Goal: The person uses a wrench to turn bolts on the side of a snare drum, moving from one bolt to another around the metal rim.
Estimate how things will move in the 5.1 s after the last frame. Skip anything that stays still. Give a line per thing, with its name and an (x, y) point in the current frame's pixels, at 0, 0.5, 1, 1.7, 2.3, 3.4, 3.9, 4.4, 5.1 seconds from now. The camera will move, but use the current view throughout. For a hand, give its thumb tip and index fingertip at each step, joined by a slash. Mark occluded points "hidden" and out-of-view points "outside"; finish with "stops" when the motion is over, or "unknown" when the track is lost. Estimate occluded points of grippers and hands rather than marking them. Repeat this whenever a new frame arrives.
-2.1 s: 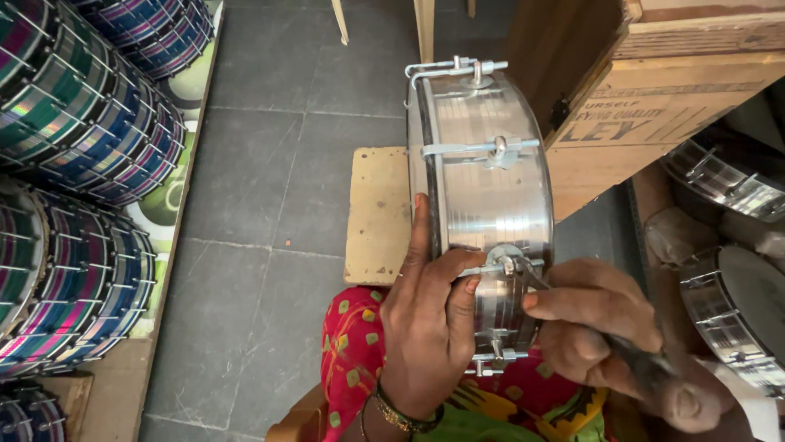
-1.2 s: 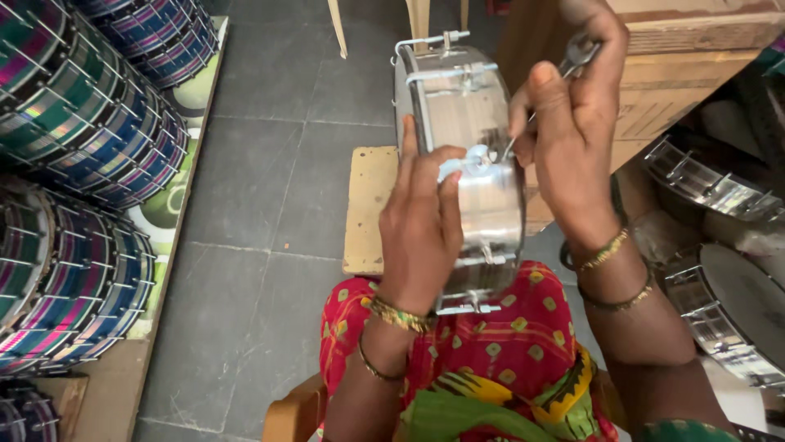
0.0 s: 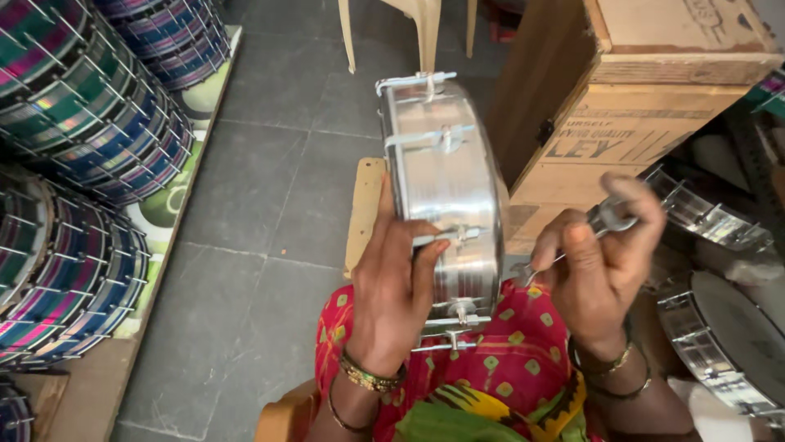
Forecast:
silver metal snare drum: (444, 206) (458, 194) (453, 193) (450, 185) (459, 196) (452, 193) (451, 189) (460, 195) (459, 201)
steel open-ended wrench: (574, 243) (586, 182) (560, 161) (505, 259) (537, 161) (541, 157) (513, 275) (529, 170) (586, 244)
left hand: (434, 242)/(423, 233) (455, 222)/(452, 210) (460, 226)/(458, 215) (448, 200)/(446, 189) (463, 225)/(458, 216) (452, 220)/(446, 211) (449, 216)/(443, 205) (463, 229)/(459, 219) (447, 223)/(452, 204)
right hand: (578, 222)/(605, 186) (590, 152)/(620, 122) (548, 130)/(575, 93) (496, 305)/(494, 290) (540, 126)/(543, 95) (538, 112)/(535, 87) (587, 303)/(549, 306) (529, 136)/(519, 96) (610, 254)/(646, 198)

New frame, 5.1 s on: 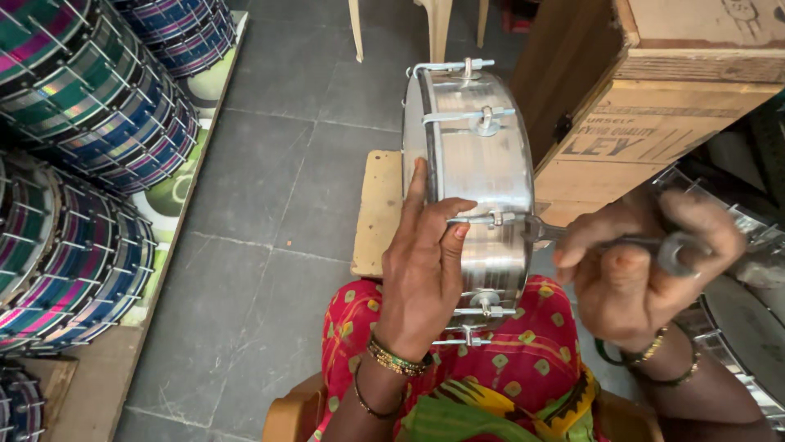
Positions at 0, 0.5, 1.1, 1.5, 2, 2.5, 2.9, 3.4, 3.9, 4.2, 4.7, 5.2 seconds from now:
steel open-ended wrench: (607, 243) (577, 230) (577, 284) (583, 186) (569, 201) (597, 262) (614, 226) (559, 193) (575, 269) (556, 184) (565, 252) (565, 194)
left hand: (461, 219)/(465, 199) (461, 224)/(463, 180) (465, 230)/(467, 184) (457, 236)/(459, 193) (466, 237)/(469, 191) (466, 231)/(465, 186) (460, 239)/(461, 196) (467, 248)/(469, 203) (458, 236)/(452, 192) (463, 241)/(460, 196) (454, 229)/(449, 184) (454, 236)/(447, 189)
right hand: (632, 253)/(673, 196) (577, 225)/(566, 178) (604, 225)/(629, 169) (583, 157)/(580, 109) (574, 175)/(585, 126) (594, 254)/(674, 229) (622, 243)/(690, 189) (565, 163)/(563, 121) (597, 251)/(621, 208) (559, 170)/(570, 119) (551, 257)/(566, 237) (567, 188)/(592, 140)

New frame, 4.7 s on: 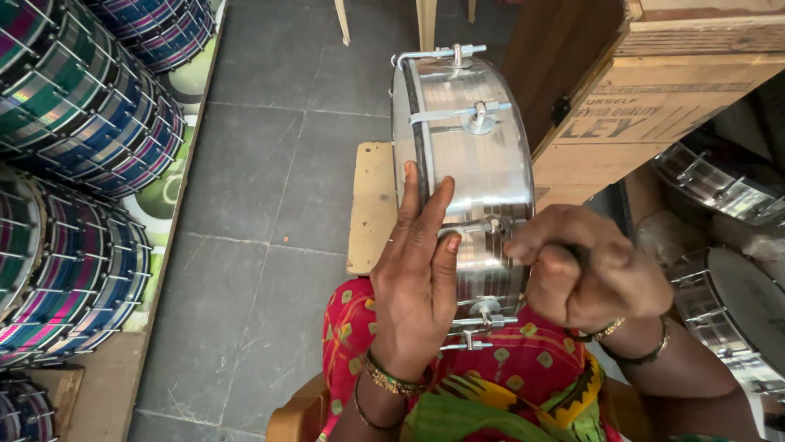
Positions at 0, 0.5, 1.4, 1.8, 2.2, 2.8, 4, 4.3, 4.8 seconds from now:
silver metal snare drum: (466, 194) (463, 187) (473, 189) (451, 195) (439, 170) (436, 163) (448, 153) (439, 141) (440, 145)
steel open-ended wrench: (570, 252) (570, 191) (571, 133) (645, 193) (630, 199) (552, 220) (585, 271) (541, 266) (506, 206)
left hand: (451, 229)/(445, 180) (451, 237)/(443, 186) (468, 292)/(452, 282) (448, 238)/(431, 230) (434, 200)/(430, 183) (448, 203)/(442, 185) (441, 155)/(437, 143) (433, 142)/(428, 126) (428, 140)/(425, 123)
right hand: (556, 257)/(572, 235) (572, 184)/(601, 132) (603, 90)/(617, 41) (672, 164)/(696, 108) (630, 199)/(736, 148) (565, 218)/(563, 203) (581, 261)/(619, 251) (542, 285)/(547, 272) (496, 191)/(507, 169)

